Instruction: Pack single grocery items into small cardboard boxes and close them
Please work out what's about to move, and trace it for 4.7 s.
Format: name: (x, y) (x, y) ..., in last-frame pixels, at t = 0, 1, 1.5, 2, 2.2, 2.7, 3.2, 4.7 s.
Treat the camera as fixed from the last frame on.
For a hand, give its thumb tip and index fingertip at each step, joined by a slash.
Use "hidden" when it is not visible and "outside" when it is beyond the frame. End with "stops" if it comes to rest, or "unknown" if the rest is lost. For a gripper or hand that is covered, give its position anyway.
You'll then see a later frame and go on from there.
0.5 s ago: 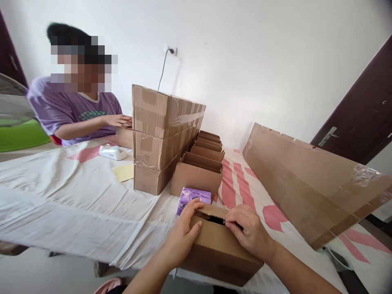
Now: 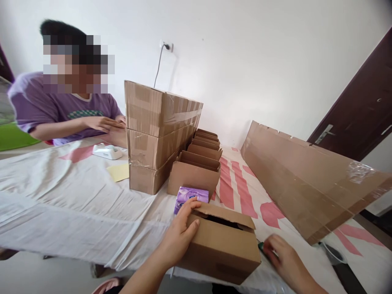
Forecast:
small cardboard box: (217, 242) (224, 247) (213, 248) (229, 245) (232, 246) (227, 252) (233, 252) (233, 252)
left hand: (196, 219)/(201, 205) (190, 245)/(204, 230) (189, 252)/(202, 206) (197, 250)/(205, 235) (198, 249)/(204, 242) (195, 270)/(201, 262) (197, 270)/(216, 231) (201, 263)/(216, 244)
right hand: (265, 248)/(264, 255) (273, 265)/(258, 236) unknown

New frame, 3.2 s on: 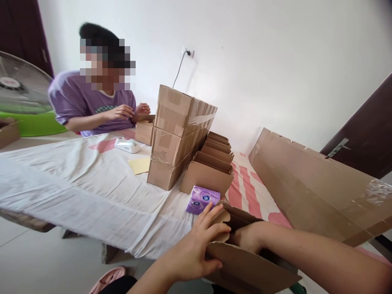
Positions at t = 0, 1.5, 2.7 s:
small cardboard box: (248, 255) (247, 255) (244, 243)
left hand: (211, 268)/(231, 233) (215, 262)/(230, 245) (243, 185)/(234, 172)
right hand: (239, 272)/(229, 256) (236, 247)/(218, 231) (266, 184)/(264, 168)

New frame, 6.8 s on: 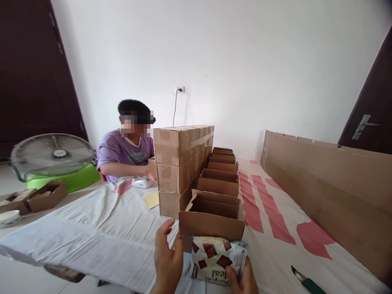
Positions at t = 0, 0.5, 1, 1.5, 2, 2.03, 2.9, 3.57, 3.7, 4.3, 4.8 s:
small cardboard box: (212, 217) (209, 218) (209, 215) (208, 211) (207, 207) (207, 207) (207, 207) (207, 204) stops
white and red snack packet: (218, 261) (216, 258) (215, 254) (214, 247) (212, 241) (212, 241) (206, 238) (206, 233) (205, 231) stops
left hand: (182, 234)/(176, 221) (218, 260)/(226, 241) (214, 254)/(224, 236) (215, 249)/(222, 230) (212, 242)/(220, 224) (212, 242)/(220, 224) (208, 241)/(212, 223) (208, 235)/(212, 217) (208, 232)/(212, 215) (210, 230)/(212, 213) (207, 232)/(212, 215)
right hand: (230, 266)/(238, 249) (229, 267)/(235, 247) (231, 271)/(234, 249) (232, 271)/(236, 248) (232, 275)/(233, 250) (232, 275)/(233, 250) (224, 280)/(222, 252) (225, 281)/(220, 257) (225, 282)/(219, 260) (224, 283)/(217, 273) (225, 287)/(217, 277)

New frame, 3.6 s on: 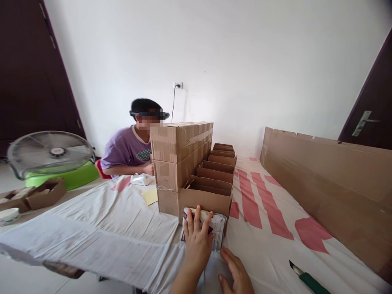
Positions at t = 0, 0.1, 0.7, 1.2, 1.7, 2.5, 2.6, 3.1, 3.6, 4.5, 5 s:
white and red snack packet: (204, 229) (203, 227) (203, 225) (204, 225) (204, 225) (205, 225) (204, 225) (196, 221) stops
small cardboard box: hidden hidden hidden hidden hidden hidden hidden (110, 209) (110, 209) (133, 230) (182, 263)
left hand: (207, 231)/(211, 213) (207, 228)/(211, 212) (209, 226)/(211, 209) (206, 228)/(210, 211) (206, 230)/(210, 211) (204, 227)/(205, 214) (205, 227)/(205, 214) (210, 241)/(215, 245) (207, 247)/(214, 250) (170, 251)/(176, 245) (186, 282)/(194, 281)
right hand: (224, 276)/(219, 252) (223, 277)/(218, 256) (223, 278)/(216, 268) (224, 281)/(215, 272) (223, 281)/(216, 275) (223, 282)/(216, 276) (223, 281)/(216, 275) (222, 282)/(216, 276) (213, 278)/(209, 260) (170, 231)/(169, 212) outside/(228, 237)

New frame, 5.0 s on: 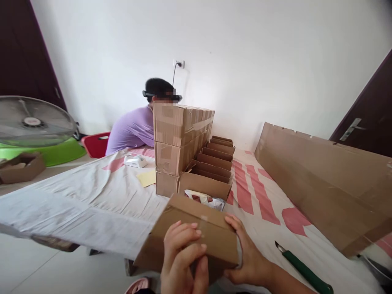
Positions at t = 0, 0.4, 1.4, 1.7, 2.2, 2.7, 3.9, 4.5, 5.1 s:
green utility knife: (304, 269) (289, 253) (253, 216) (220, 215) (237, 221) (281, 233) (296, 268) stops
small cardboard box: (191, 238) (231, 244) (229, 244) (228, 246) (227, 244) (231, 242) (231, 241) (225, 242) (225, 242)
left hand: (195, 254)/(205, 254) (203, 216)/(207, 210) (205, 219)/(211, 214) (206, 219)/(212, 213) (206, 219)/(212, 214) (206, 218)/(212, 214) (207, 214)/(202, 216) stops
right hand: (225, 276)/(227, 219) (269, 270)/(264, 222) (258, 221)/(247, 206) (226, 218)/(214, 209) (245, 225)/(232, 217) (282, 236)/(267, 227) (242, 241)/(234, 234) (240, 232)/(236, 236) (240, 227)/(237, 227)

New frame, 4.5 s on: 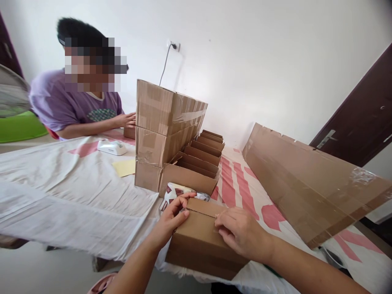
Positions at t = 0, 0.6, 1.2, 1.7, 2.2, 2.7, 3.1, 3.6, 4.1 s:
right hand: (222, 227)/(217, 231) (223, 223)/(220, 223) (222, 223)/(219, 229) (224, 217)/(219, 220) (269, 230)/(266, 233) (289, 286)/(284, 289) (283, 285)/(277, 285) (272, 293)/(267, 275) (279, 280)/(278, 287)

